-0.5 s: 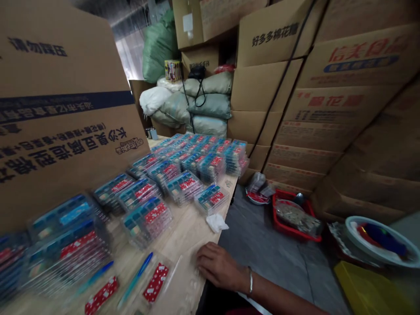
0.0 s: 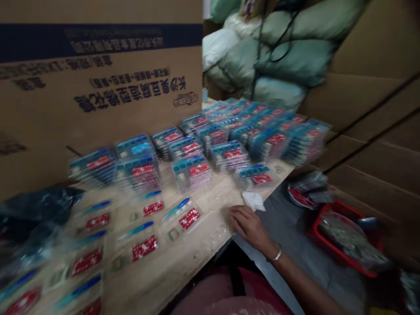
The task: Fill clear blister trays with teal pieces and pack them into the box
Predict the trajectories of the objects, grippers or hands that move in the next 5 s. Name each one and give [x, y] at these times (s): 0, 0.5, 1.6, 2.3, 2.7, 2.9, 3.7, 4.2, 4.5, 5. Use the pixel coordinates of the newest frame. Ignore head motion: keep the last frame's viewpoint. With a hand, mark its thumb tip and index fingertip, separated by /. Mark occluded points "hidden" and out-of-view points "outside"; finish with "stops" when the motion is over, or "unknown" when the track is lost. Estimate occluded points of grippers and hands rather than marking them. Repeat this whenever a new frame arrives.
bunch of teal pieces: hidden [82, 263] outside outside outside outside outside stops
right hand: [233, 218]/[227, 216] [210, 223]/[204, 222] [121, 289]/[130, 283] [123, 302]/outside [121, 304]/[116, 311] [124, 289]/[121, 292] outside outside [115, 304]/outside outside

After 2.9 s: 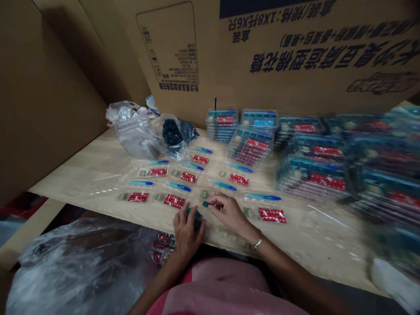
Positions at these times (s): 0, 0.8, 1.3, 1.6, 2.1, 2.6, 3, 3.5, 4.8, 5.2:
small teal piece: hidden hidden hidden hidden [201, 212] [206, 219] [206, 224] [211, 222] [274, 257] [280, 252]
left hand: [202, 220]/[198, 207] [201, 215]/[199, 207] [198, 215]/[196, 207] [191, 214]/[191, 205] [201, 215]/[205, 216] [207, 222]/[205, 217] [208, 223]/[204, 220] [213, 221]/[206, 222] [246, 254]/[252, 239] [250, 251]/[252, 239]
right hand: [209, 206]/[206, 206] [203, 215]/[199, 217] [201, 214]/[199, 216] [202, 209]/[198, 213] [205, 215]/[199, 210] [210, 223]/[203, 217] [209, 226]/[205, 223] [211, 223]/[207, 219] [276, 259]/[266, 253] [284, 256]/[279, 250]

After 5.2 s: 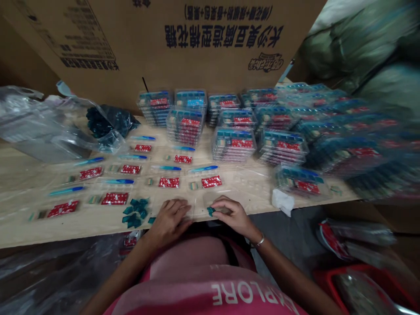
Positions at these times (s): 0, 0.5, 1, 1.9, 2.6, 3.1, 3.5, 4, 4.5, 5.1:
small teal piece: [211, 211] [211, 223] [215, 233] [213, 209] [216, 223] [220, 243] [217, 235] [222, 242] [210, 211] [215, 215]
left hand: [191, 220]/[193, 210] [215, 229]/[209, 226] [223, 241]/[212, 237] [204, 220]/[207, 217] [223, 236]/[217, 228] [228, 255]/[220, 246] [224, 246]/[218, 241] [226, 249]/[220, 250] [208, 221]/[206, 213] [149, 227]/[154, 219]
right hand: [213, 213]/[211, 210] [214, 229]/[213, 233] [219, 239]/[218, 246] [217, 214]/[216, 211] [222, 231]/[218, 221] [226, 245]/[228, 247] [223, 237]/[221, 235] [226, 246]/[229, 247] [215, 216]/[214, 218] [211, 219]/[208, 220]

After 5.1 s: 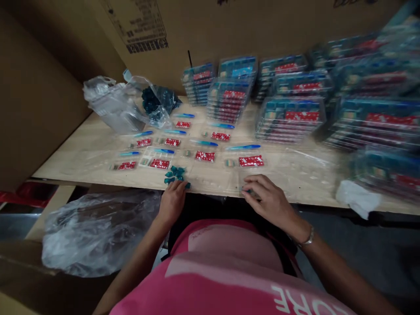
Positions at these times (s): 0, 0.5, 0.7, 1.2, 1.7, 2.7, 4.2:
small teal piece: [188, 186] [187, 183] [187, 184] [193, 177] stops
small teal piece: hidden hidden hidden hidden [168, 186] [187, 201] [185, 173]
left hand: [184, 189]/[188, 184] [185, 186]/[188, 185] [183, 186]/[185, 185] [189, 194]/[192, 191] [173, 188]/[170, 184] [185, 199]/[186, 201] [179, 185]/[176, 173]
right hand: [245, 192]/[242, 193] [189, 187]/[189, 186] [189, 186]/[186, 185] [191, 182]/[190, 181] [188, 180]/[185, 181] [189, 203]/[187, 201] [182, 166]/[181, 170]

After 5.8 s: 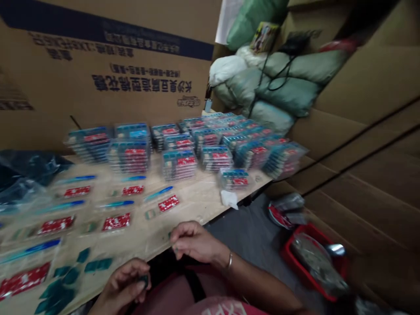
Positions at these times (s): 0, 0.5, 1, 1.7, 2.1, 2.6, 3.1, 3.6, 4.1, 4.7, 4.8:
small teal piece: [143, 280] [151, 267] [157, 256] [175, 250] [192, 253] [183, 270] [179, 254] [187, 235] [182, 236] stops
right hand: [177, 248]/[172, 243] [262, 181]/[261, 183] [259, 183]/[255, 183] [255, 187]/[253, 182] [193, 261]/[189, 256] [181, 285]/[192, 275] [181, 265]/[182, 264] [188, 239]/[184, 240] [183, 240]/[176, 237] [78, 264]/[81, 269] [79, 260]/[79, 266]

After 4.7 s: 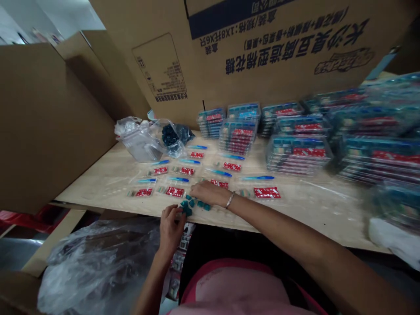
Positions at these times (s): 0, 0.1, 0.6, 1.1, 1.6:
small teal piece: [178, 216] [177, 215] [221, 209] [263, 233] [278, 246]
left hand: [181, 214]/[182, 212] [181, 213]/[181, 210] [222, 208]/[215, 208] [269, 237]/[256, 231] [288, 256]/[284, 243]
right hand: [195, 194]/[196, 199] [196, 193]/[195, 196] [221, 209]/[218, 206] [262, 237]/[262, 235] [286, 253]/[285, 260]

